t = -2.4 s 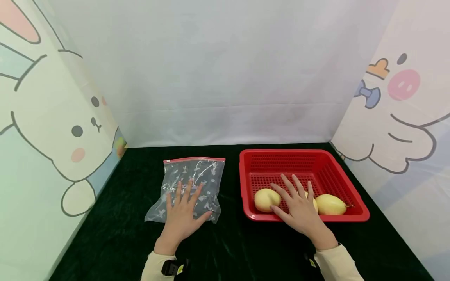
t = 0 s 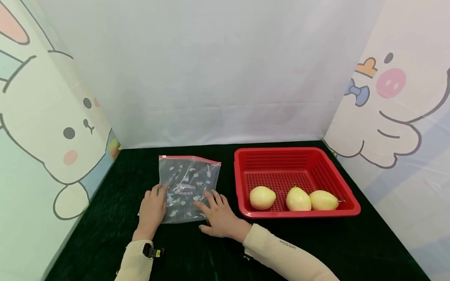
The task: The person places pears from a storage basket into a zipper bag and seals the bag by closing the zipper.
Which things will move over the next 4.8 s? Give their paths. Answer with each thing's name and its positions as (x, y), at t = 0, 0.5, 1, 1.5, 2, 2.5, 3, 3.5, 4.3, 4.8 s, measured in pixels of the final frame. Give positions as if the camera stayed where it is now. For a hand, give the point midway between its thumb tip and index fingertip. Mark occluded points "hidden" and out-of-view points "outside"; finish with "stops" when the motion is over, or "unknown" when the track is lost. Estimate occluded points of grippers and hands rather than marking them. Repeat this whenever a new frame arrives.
clear zipper bag with red seal: (185, 189) (185, 174) (195, 161) (205, 163) (207, 166) (201, 167) (207, 171) (209, 171) (202, 171) (192, 176)
left hand: (162, 194) (161, 180) (166, 176) (177, 181) (171, 183) (158, 180) (176, 161) (194, 158) (181, 166) (172, 169)
right hand: (194, 217) (198, 204) (213, 147) (208, 132) (209, 134) (204, 144) (210, 162) (214, 168) (221, 171) (220, 178)

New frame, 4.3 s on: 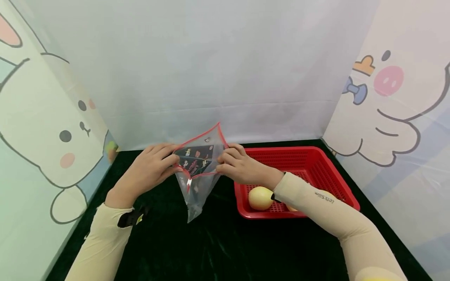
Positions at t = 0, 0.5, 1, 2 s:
clear zipper bag with red seal: (199, 173) (189, 178) (190, 184) (199, 188)
left hand: (177, 168) (168, 172) (182, 180) (193, 183)
right hand: (218, 173) (218, 179) (227, 187) (235, 200)

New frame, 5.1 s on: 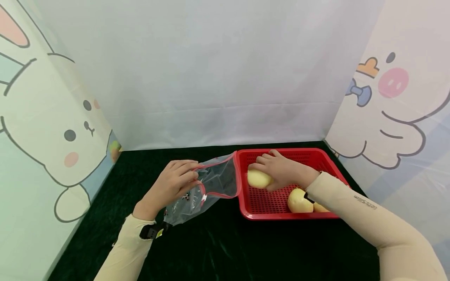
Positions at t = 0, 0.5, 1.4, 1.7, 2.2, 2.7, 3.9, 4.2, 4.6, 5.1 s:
yellow pear: (259, 178) (253, 173) (229, 180) (222, 183) (220, 190) (223, 195) (190, 200) (186, 197) stops
right hand: (259, 181) (252, 175) (226, 185) (217, 190) (216, 196) (221, 201) (221, 202) (222, 199) (232, 191) (251, 189)

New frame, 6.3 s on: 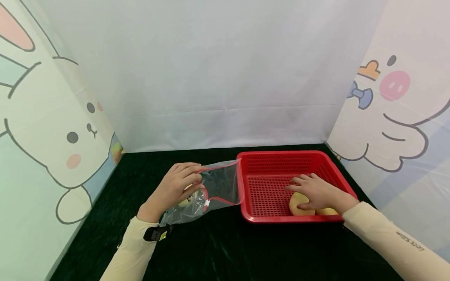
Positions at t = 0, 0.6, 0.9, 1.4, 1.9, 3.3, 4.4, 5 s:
yellow pear: (301, 205) (299, 202) (299, 198) (299, 197) (300, 196) (280, 178) (242, 182) (229, 190)
right hand: (294, 202) (297, 206) (297, 202) (297, 201) (298, 200) (279, 184) (240, 189) (225, 198)

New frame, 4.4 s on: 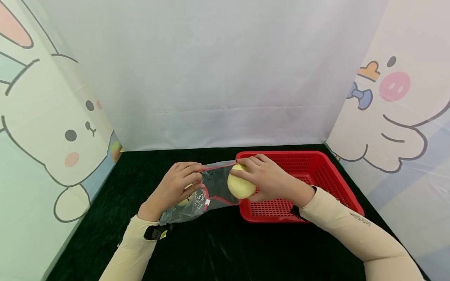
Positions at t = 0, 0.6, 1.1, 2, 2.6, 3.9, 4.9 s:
yellow pear: (241, 182) (228, 190) (227, 194) (209, 199) (201, 201) stops
right hand: (239, 188) (223, 197) (223, 201) (225, 207) (225, 206) (255, 196) (298, 198)

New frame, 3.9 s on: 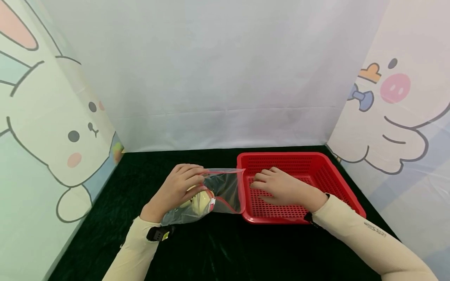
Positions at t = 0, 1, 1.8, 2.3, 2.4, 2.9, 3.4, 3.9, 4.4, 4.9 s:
yellow pear: (328, 206) (328, 206) (321, 206) (317, 203) (317, 203) (316, 202) (317, 201) (315, 198) (307, 188) (291, 183)
right hand: (256, 197) (299, 199) (317, 206) (314, 203) (313, 204) (313, 205) (316, 202) (318, 199) (310, 191) (293, 187)

